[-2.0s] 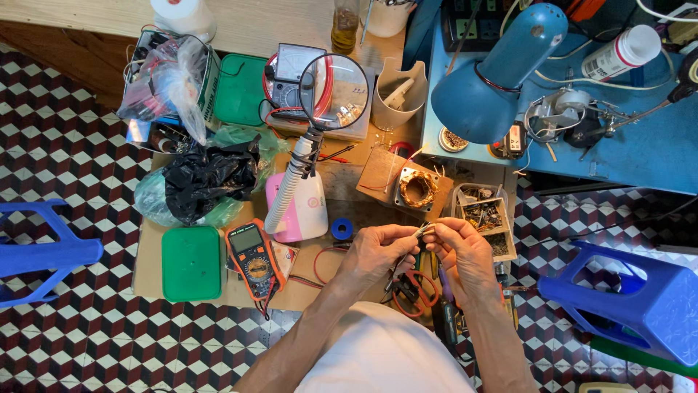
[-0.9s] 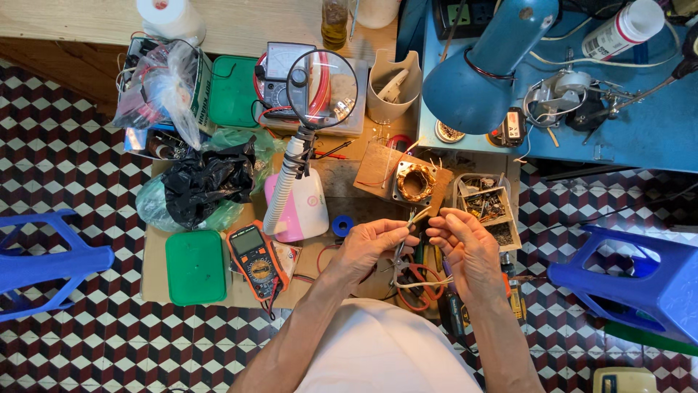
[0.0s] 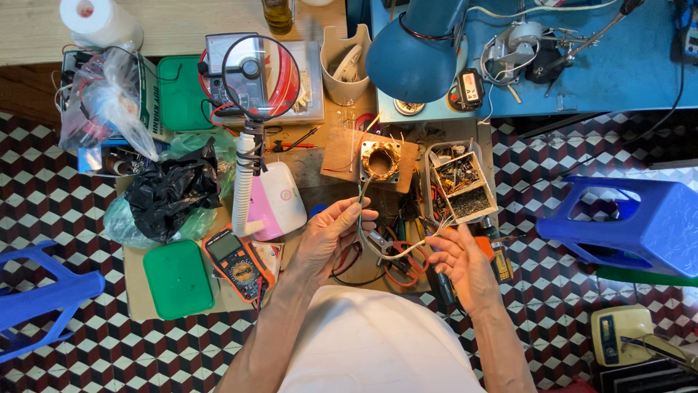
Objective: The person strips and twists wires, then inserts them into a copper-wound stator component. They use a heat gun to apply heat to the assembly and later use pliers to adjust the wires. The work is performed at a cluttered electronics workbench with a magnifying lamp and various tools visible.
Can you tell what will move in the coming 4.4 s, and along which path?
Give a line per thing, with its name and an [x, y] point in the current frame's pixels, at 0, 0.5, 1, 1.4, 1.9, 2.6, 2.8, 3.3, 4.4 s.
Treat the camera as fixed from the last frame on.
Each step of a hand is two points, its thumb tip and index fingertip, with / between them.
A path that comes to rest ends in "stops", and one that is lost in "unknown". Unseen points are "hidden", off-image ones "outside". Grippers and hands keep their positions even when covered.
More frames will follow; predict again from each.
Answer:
grey multi-core cable with loose wire ends: [393, 257] [384, 259] [381, 255] [386, 254] [400, 249] [392, 257] [389, 254] [387, 239] [385, 228]
left hand: [353, 207]/[366, 203] [331, 216]/[342, 208] [316, 219]/[326, 212] [318, 225]/[326, 220] [328, 218]/[337, 209] [371, 209]/[377, 199] [375, 210]/[380, 199] [390, 216]/[389, 205] [385, 220]/[388, 208]
right hand: [465, 230]/[441, 232] [452, 225]/[429, 229] [442, 215]/[419, 216] [448, 209]/[446, 196] [445, 209]/[445, 206] [412, 233]/[407, 242] [409, 239]/[404, 248] [434, 206]/[426, 208] [394, 200]/[388, 186]

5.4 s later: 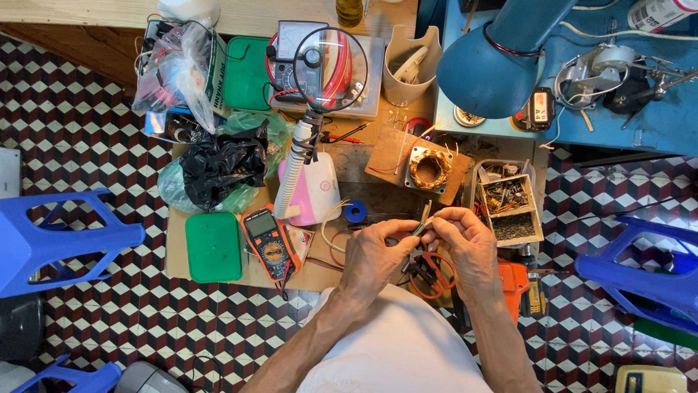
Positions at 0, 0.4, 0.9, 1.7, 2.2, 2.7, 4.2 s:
grey multi-core cable with loose wire ends: [408, 240] [407, 240] [408, 244] [368, 231] [362, 229] [381, 239] [386, 240]
left hand: [417, 238]/[418, 224] [417, 238]/[411, 228] [417, 241]/[410, 236] [418, 242]/[414, 234] [418, 240]/[414, 233] stops

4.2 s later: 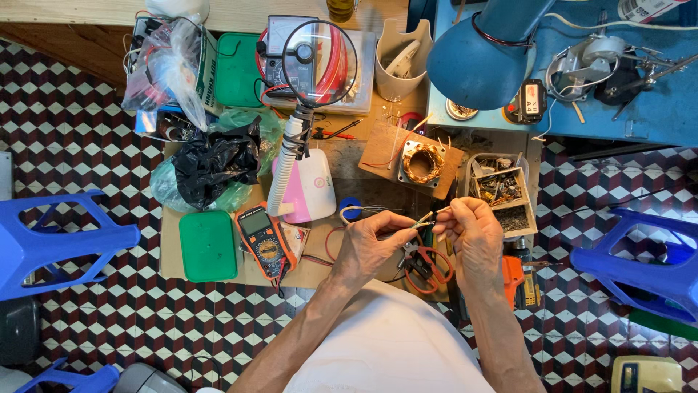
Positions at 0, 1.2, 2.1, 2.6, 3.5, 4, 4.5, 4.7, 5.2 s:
grey multi-core cable with loose wire ends: [380, 235] [379, 232] [397, 232] [392, 231] [379, 218] [388, 192] [358, 163] [355, 156] [347, 161]
short cream insulating sleeve: hidden [416, 212] [410, 223] [485, 229] [602, 119] [590, 102] stops
left hand: [412, 234]/[412, 225] [403, 230]/[402, 223] [394, 221]/[401, 220] [404, 220]/[406, 220] [387, 207]/[392, 208] [395, 182]/[398, 186] [372, 163]/[371, 155] [367, 158]/[367, 148] [354, 164]/[360, 156]
right hand: [459, 204]/[453, 205] [424, 218]/[420, 207] [417, 223]/[411, 222] [500, 248]/[488, 238] [622, 121]/[613, 118] [612, 106]/[612, 102] [470, 145]/[466, 145] [467, 140]/[467, 141] [462, 132]/[459, 131]

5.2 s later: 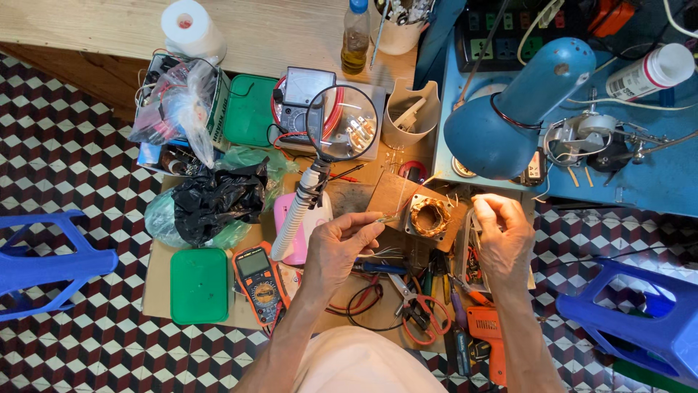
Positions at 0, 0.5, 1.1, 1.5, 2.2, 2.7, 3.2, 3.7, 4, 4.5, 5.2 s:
grey multi-core cable with loose wire ends: [369, 224] [376, 217] [401, 204] [407, 194] [411, 192] [409, 193] [408, 194] [410, 197] [409, 197] [409, 198] [376, 196]
left hand: [377, 228]/[380, 218] [384, 221]/[384, 215] [411, 203]/[411, 201] [430, 197]/[425, 184] [430, 191]/[426, 195] [429, 191]/[426, 195] [426, 191]/[421, 200] [427, 197]/[424, 201] [426, 197]/[421, 200] [427, 197]/[423, 200] [383, 198]/[385, 189]
right hand: [481, 204]/[477, 201] [466, 181]/[457, 170] [453, 183]/[449, 183] [452, 186]/[447, 187] [450, 187]/[446, 186] [449, 188]/[448, 182] [451, 184]/[440, 183] [443, 192]/[438, 193] stops

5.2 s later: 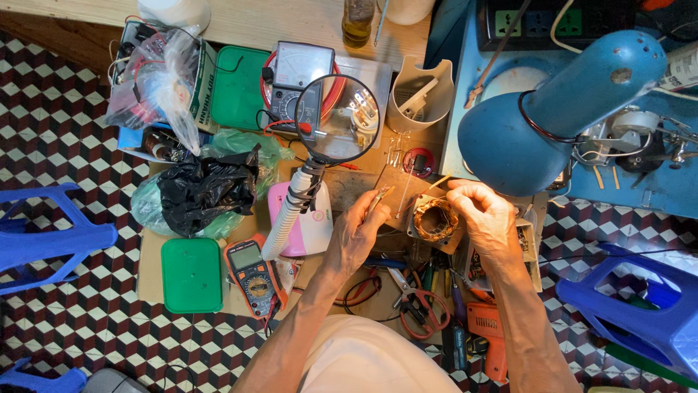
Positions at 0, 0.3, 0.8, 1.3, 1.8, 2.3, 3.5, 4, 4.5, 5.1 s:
grey multi-core cable with loose wire ends: [374, 202] [375, 204] [395, 212] [404, 221] [408, 213] [412, 211] [410, 209] [411, 207] [411, 207] [413, 215]
left hand: [382, 207]/[384, 193] [380, 204]/[389, 189] [408, 216]/[410, 206] [421, 218]/[422, 217] [427, 212]/[428, 204] [429, 211]/[432, 201] [429, 213]/[428, 208] [430, 209]/[428, 205] [431, 206]/[430, 204] [433, 213]/[430, 209]
right hand: [454, 196]/[450, 198] [455, 196]/[451, 196] [457, 199]/[453, 201] [455, 204]/[452, 203] [455, 204]/[450, 204] [450, 204]/[444, 202] [444, 199]/[437, 199] [446, 204]/[439, 200] stops

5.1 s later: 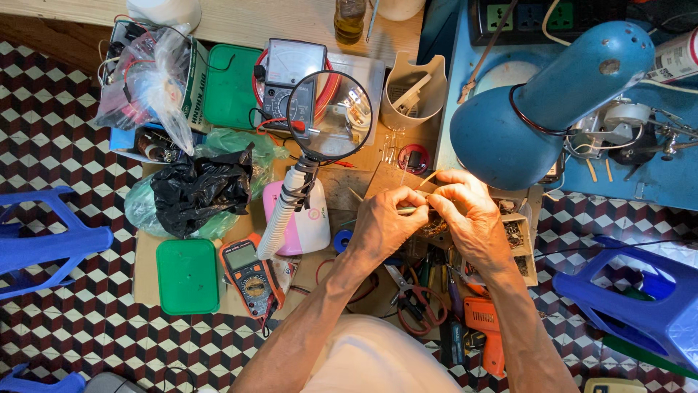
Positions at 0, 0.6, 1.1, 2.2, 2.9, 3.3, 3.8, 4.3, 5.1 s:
right hand: [434, 202]/[434, 198] [441, 203]/[432, 199] [441, 201]/[431, 195] [448, 193]/[440, 190] [432, 209]/[430, 190] [436, 206]/[439, 200] [439, 210]/[439, 191] [434, 209]/[430, 193] [440, 199]/[440, 208]

